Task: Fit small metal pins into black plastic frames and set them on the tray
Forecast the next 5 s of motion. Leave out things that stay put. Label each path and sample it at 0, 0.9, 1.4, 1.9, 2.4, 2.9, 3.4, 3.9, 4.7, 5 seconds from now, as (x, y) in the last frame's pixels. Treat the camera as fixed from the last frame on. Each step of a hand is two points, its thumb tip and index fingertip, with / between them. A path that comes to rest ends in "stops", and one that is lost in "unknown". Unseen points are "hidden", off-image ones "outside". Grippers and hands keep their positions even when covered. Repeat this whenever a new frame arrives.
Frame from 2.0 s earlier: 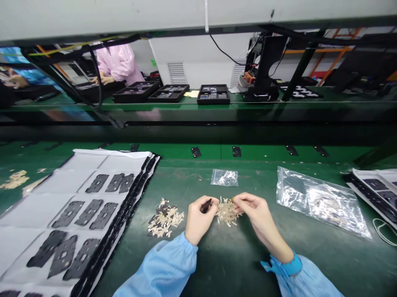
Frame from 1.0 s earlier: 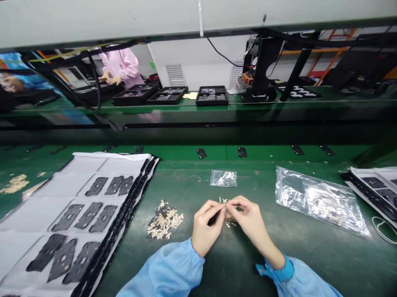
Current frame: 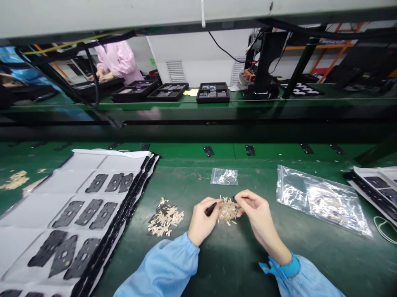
black plastic frame: (211, 209) (207, 195) (210, 197) (210, 197) (213, 199) (213, 201) (214, 203) (215, 199) (218, 206) (219, 207)
left hand: (221, 204)/(227, 202) (210, 193)/(210, 187) (213, 196)/(213, 190) (214, 196)/(213, 190) (215, 197)/(216, 192) (217, 199)/(218, 192) (215, 200)/(218, 192) (214, 198)/(217, 190) (219, 205)/(220, 207) (220, 207)/(222, 208)
right hand: (235, 199)/(236, 200) (228, 204)/(220, 206) (227, 202)/(220, 204) (228, 203)/(220, 204) (226, 206)/(222, 206) (222, 207)/(223, 209) (223, 210)/(221, 208) (225, 206)/(223, 201) (225, 209)/(218, 208) (228, 209)/(222, 216)

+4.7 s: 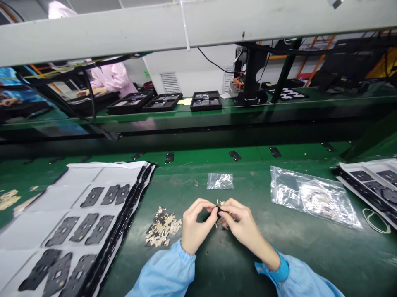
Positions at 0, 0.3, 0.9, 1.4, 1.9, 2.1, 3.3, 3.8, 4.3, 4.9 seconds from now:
black plastic frame: (214, 210) (216, 211) (220, 211) (222, 209) (226, 198) (222, 163) (182, 158) stops
black plastic frame: (328, 147) (328, 147) (328, 147) (328, 147) (328, 147) (328, 147) hidden (112, 234) (123, 250) (87, 268)
left hand: (215, 209)/(215, 211) (216, 210)/(218, 211) (219, 215)/(223, 216) (220, 215)/(225, 216) (225, 207)/(230, 192) (218, 202)/(219, 183) (204, 194)/(210, 191) (173, 207)/(182, 201) (176, 225)/(175, 227) (165, 221)/(170, 219)
right hand: (220, 212)/(214, 212) (223, 212)/(218, 220) (229, 212)/(219, 216) (235, 215)/(223, 214) (224, 195)/(220, 201) (223, 167)/(220, 169) unknown

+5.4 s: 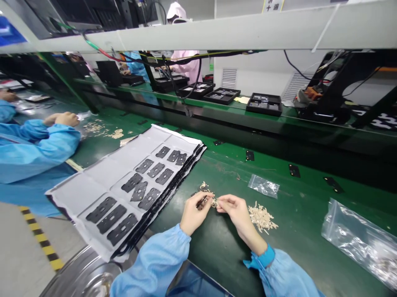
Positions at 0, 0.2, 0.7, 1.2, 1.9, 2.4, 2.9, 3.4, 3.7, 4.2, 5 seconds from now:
black plastic frame: (202, 202) (205, 204) (210, 201) (236, 205) (277, 199) (264, 198) (263, 199) (263, 197) (266, 199) (262, 199) (261, 202)
left hand: (211, 200)/(215, 197) (211, 202)/(214, 200) (214, 200)/(216, 201) (235, 203)/(238, 205) (267, 206)/(267, 210) (262, 209)/(263, 213) (262, 210)/(263, 214) (260, 210)/(261, 211) (264, 209)/(264, 212) (260, 210)/(261, 215) (256, 209)/(258, 210)
right hand: (218, 200)/(218, 200) (223, 199)/(222, 197) (226, 202)/(225, 199) (247, 204)/(246, 204) (272, 206)/(271, 207) (267, 210)/(263, 211) (265, 210)/(261, 212) (275, 215)/(265, 210) (269, 209)/(267, 211) (266, 209)/(263, 213) (272, 214)/(265, 223)

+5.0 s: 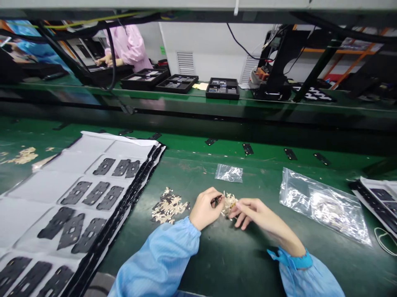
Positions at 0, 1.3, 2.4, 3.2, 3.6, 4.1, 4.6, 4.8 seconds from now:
black plastic frame: (216, 200) (213, 199) (212, 187) (217, 189) (217, 190) (218, 190) (221, 194) (221, 196)
left hand: (223, 199)/(225, 200) (226, 196)/(229, 195) (216, 187)/(212, 179) (219, 192)/(218, 183) (219, 192)/(218, 183) (220, 192)/(219, 184) (224, 195)/(222, 187) (225, 196)/(224, 188)
right hand: (235, 203)/(231, 213) (233, 198)/(231, 196) (235, 199)/(226, 199) (232, 197)/(223, 196) (232, 198)/(223, 196) (235, 196)/(226, 198) (230, 201)/(228, 202) (229, 202)/(229, 204)

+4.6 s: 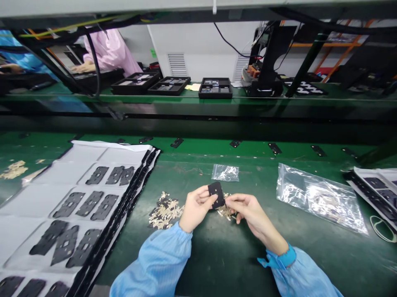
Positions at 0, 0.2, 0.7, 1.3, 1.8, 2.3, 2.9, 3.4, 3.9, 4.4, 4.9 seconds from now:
black plastic frame: (216, 195) (218, 197) (218, 196) (213, 196) (217, 197) (218, 197) (219, 200) (221, 197) (223, 201) (227, 200) (224, 164)
left hand: (220, 196)/(218, 187) (220, 197)/(220, 188) (219, 195)/(219, 187) (216, 194)/(214, 191) (219, 196)/(218, 193) (220, 197)/(219, 193) (222, 200)/(220, 201) (221, 199)/(217, 203) (220, 201)/(223, 201) (221, 204)/(225, 203) (226, 206)/(227, 182)
right hand: (226, 202)/(225, 202) (225, 202)/(226, 204) (228, 202)/(226, 206) (237, 193)/(234, 196) (231, 197)/(230, 194) (233, 197)/(231, 194) (233, 197)/(233, 197) (230, 197)/(228, 195) (229, 203)/(223, 204) (235, 207)/(223, 201) (232, 170)/(227, 169)

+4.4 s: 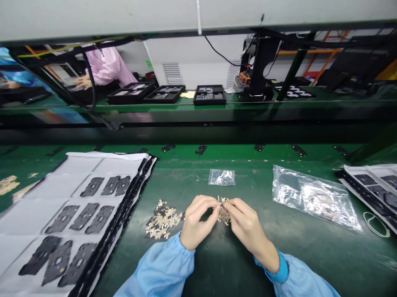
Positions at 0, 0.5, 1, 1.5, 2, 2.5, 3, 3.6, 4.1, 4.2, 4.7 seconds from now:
black plastic frame: (220, 205) (218, 169) (236, 147) stops
black plastic frame: (259, 148) (259, 148) (255, 151) (253, 154) (251, 156) (252, 174) (254, 199) (194, 221) (205, 203) (205, 203) (156, 224)
black plastic frame: (168, 148) (168, 148) (168, 148) (168, 148) (178, 146) (107, 168) (131, 162) stops
left hand: (217, 209)/(221, 208) (222, 211)/(222, 187) (216, 210)/(223, 199) (212, 201)/(218, 194) (181, 141)/(178, 140) (113, 165)/(111, 164) (130, 159)/(124, 157) (210, 203)/(209, 202) (213, 211)/(216, 211) (217, 214)/(220, 212) (185, 215)/(191, 214)
right hand: (231, 211)/(219, 206) (227, 174)/(222, 173) (255, 142)/(261, 143) (262, 141)/(264, 138) (255, 151)/(257, 147) unknown

